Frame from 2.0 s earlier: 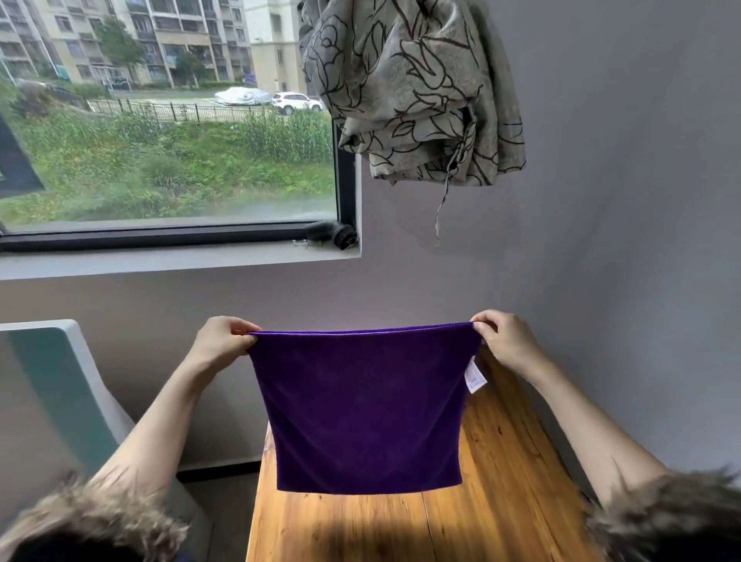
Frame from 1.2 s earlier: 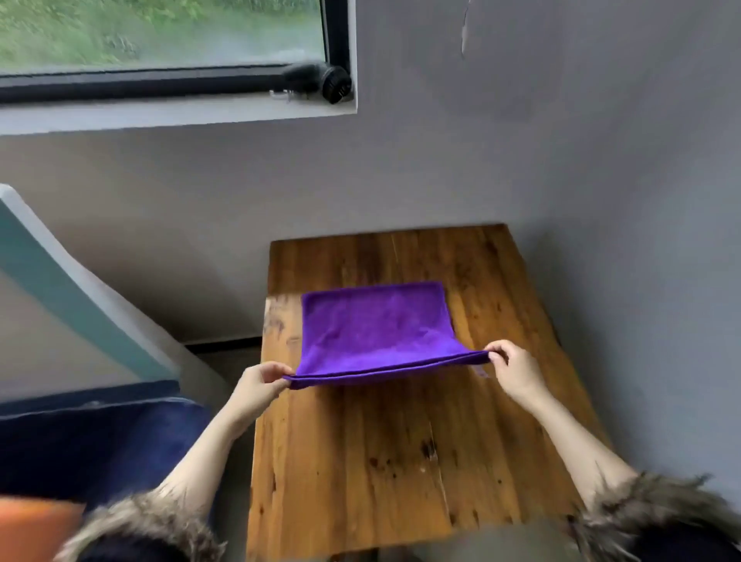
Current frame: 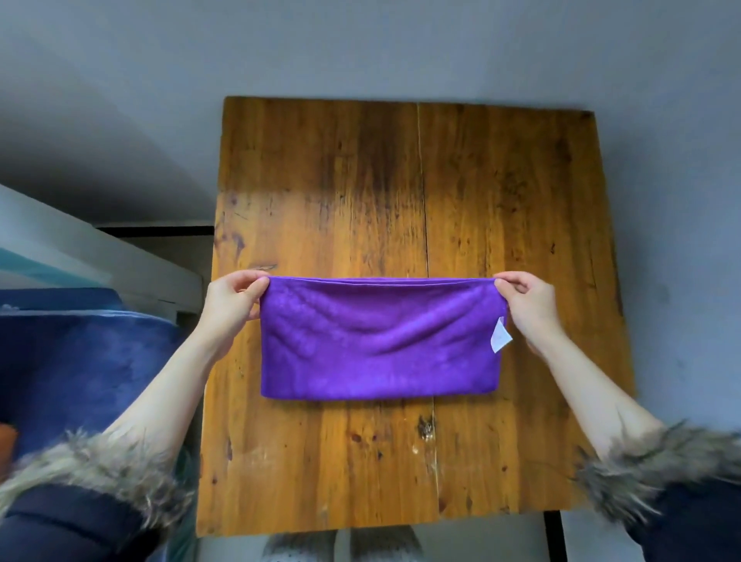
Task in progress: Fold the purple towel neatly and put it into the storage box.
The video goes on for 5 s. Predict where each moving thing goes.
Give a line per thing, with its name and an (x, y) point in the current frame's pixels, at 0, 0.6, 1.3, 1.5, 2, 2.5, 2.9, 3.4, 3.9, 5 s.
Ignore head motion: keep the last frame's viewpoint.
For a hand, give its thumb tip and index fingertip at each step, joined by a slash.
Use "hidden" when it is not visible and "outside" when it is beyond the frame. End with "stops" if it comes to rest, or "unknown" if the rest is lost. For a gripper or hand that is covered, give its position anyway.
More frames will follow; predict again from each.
purple towel: (381, 338) (378, 337) (378, 337) (378, 337) (378, 337) (363, 320) (396, 338) (424, 320) (431, 321) (431, 328)
left hand: (265, 275)/(272, 275) (297, 298)/(291, 267) (310, 328)/(302, 296) (275, 338)/(263, 315) (274, 340)/(266, 351) (263, 319)/(264, 319) (332, 310)/(338, 308) (477, 329)/(466, 320) (427, 385)/(416, 335) (405, 368)/(418, 330)
right hand: (498, 281)/(491, 277) (463, 286)/(468, 268) (422, 325)/(436, 290) (386, 355)/(388, 318) (355, 365)/(358, 329) (338, 345)/(344, 311) (436, 369)/(428, 345) (489, 368)/(474, 356) (471, 349)/(472, 357) (465, 308)/(466, 285)

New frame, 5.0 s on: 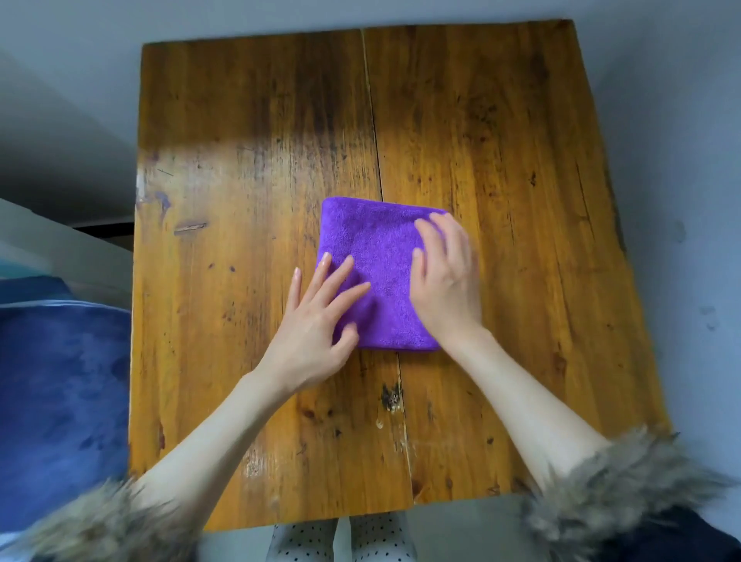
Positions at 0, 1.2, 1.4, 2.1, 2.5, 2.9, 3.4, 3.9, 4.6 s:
purple towel: (383, 275) (381, 272) (381, 272) (373, 307) (286, 428) outside outside outside outside
left hand: (350, 323)/(370, 281) (350, 292)/(350, 255) (298, 269)/(302, 250) (328, 310)/(321, 304) (227, 442)/(224, 434) outside outside outside outside
right hand: (422, 247)/(423, 221) (411, 285)/(418, 253) (437, 268)/(454, 260) (415, 289)/(420, 284) (342, 393)/(334, 371) (48, 512)/(34, 481) outside outside outside

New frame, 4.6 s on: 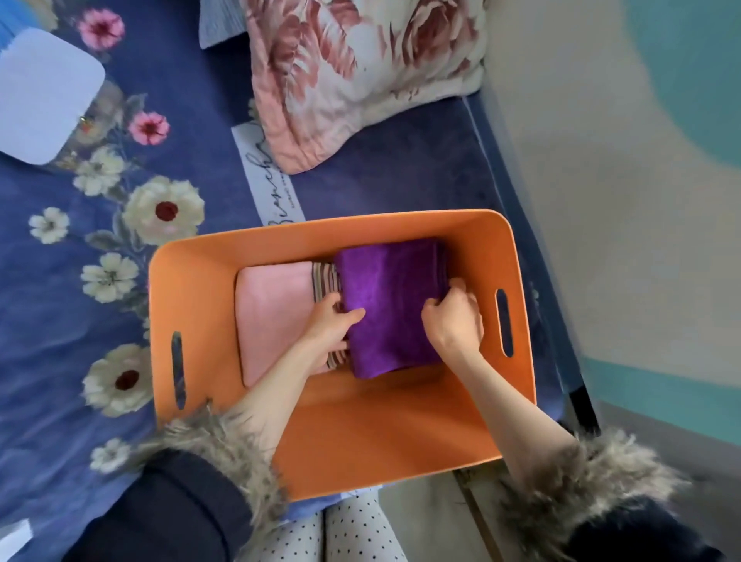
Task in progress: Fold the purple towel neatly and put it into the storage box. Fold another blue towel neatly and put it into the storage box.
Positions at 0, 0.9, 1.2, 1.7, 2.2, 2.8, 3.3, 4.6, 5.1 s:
left hand: (365, 306)/(358, 300) (382, 336)/(367, 282) (386, 350)/(380, 270) (379, 331)/(382, 264) (622, 557)/(612, 319) unknown
right hand: (440, 297)/(454, 278) (436, 320)/(433, 269) (433, 338)/(419, 263) (416, 347)/(418, 272) (600, 482)/outside unknown

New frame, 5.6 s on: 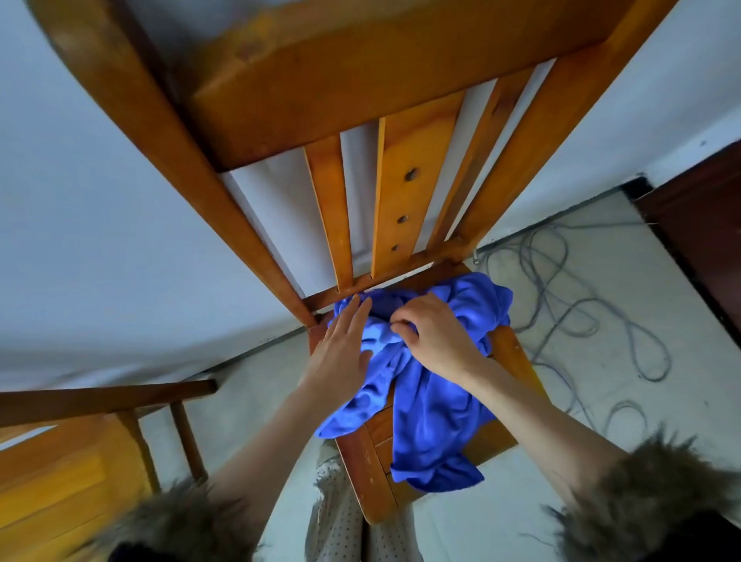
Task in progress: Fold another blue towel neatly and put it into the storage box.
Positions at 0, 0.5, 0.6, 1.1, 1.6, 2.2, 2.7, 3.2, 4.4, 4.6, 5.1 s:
blue towel with white tag: (377, 357) (334, 367) (306, 363) hidden hidden hidden hidden hidden hidden hidden hidden
left hand: (367, 346)/(367, 300) (267, 332)/(306, 291) unknown
right hand: (397, 322)/(397, 330) (355, 342)/(391, 342) (344, 332)/(396, 332) unknown

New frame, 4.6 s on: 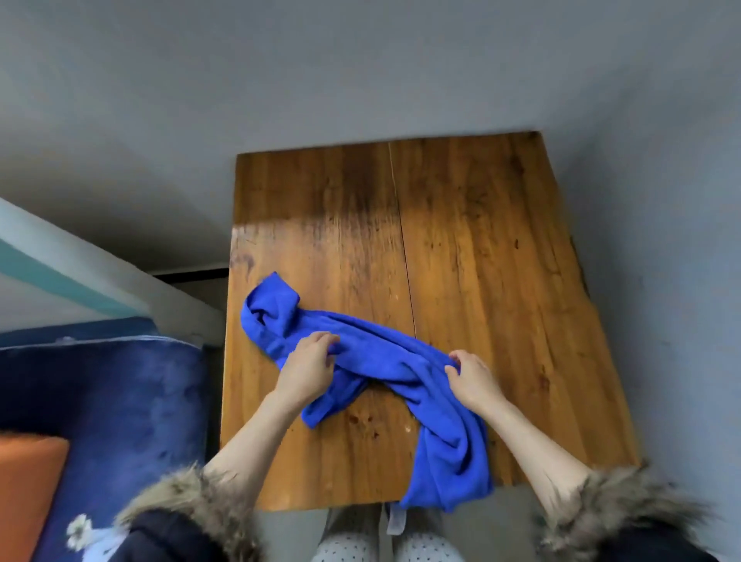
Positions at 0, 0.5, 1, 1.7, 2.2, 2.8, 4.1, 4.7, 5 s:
blue towel with white tag: (380, 365) (382, 369) (381, 364) (406, 364) (435, 349) (453, 373) (390, 307) stops
left hand: (327, 356)/(336, 339) (311, 384)/(328, 382) (321, 372)/(335, 365) (350, 294)/(352, 293) (303, 291)/(313, 292) (304, 284)/(289, 311) (237, 297)/(231, 278) (213, 377)/(229, 344) (250, 387)/(254, 351)
right hand: (447, 365)/(449, 357) (464, 344)/(470, 350) (420, 348)/(419, 337) (449, 335)/(448, 340) (575, 309)/(571, 318) (590, 310)/(610, 340) (344, 295)/(357, 268) (305, 364)/(312, 331) (313, 375)/(322, 345)

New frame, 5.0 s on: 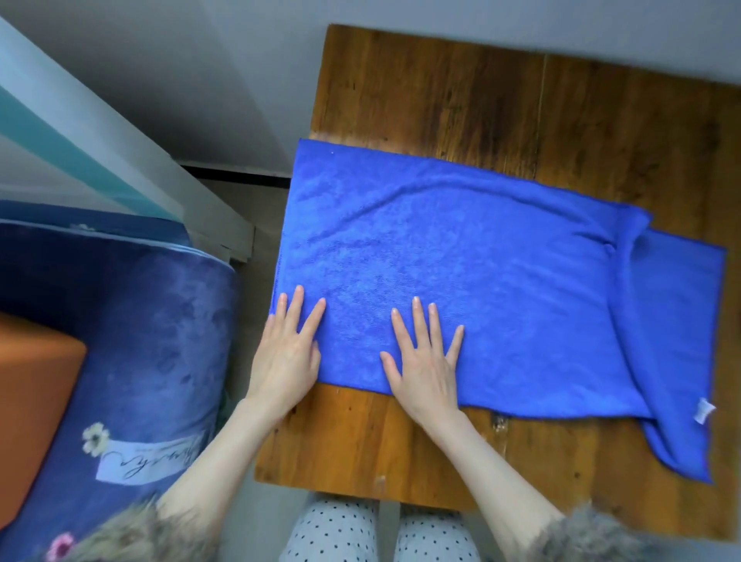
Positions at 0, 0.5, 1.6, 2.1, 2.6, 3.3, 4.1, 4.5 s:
blue towel with white tag: (492, 295) (492, 295) (492, 295) (509, 304) (538, 306) (596, 341) (605, 357) (498, 335)
left hand: (305, 347)/(315, 304) (463, 335)/(463, 300) (610, 390)/(604, 349) (633, 404)/(615, 394) (641, 391)/(641, 370) outside outside (605, 133)/(607, 134)
right hand: (386, 353)/(397, 316) (588, 343)/(601, 314) (688, 398)/(706, 362) (720, 436)/(717, 440) outside outside outside outside

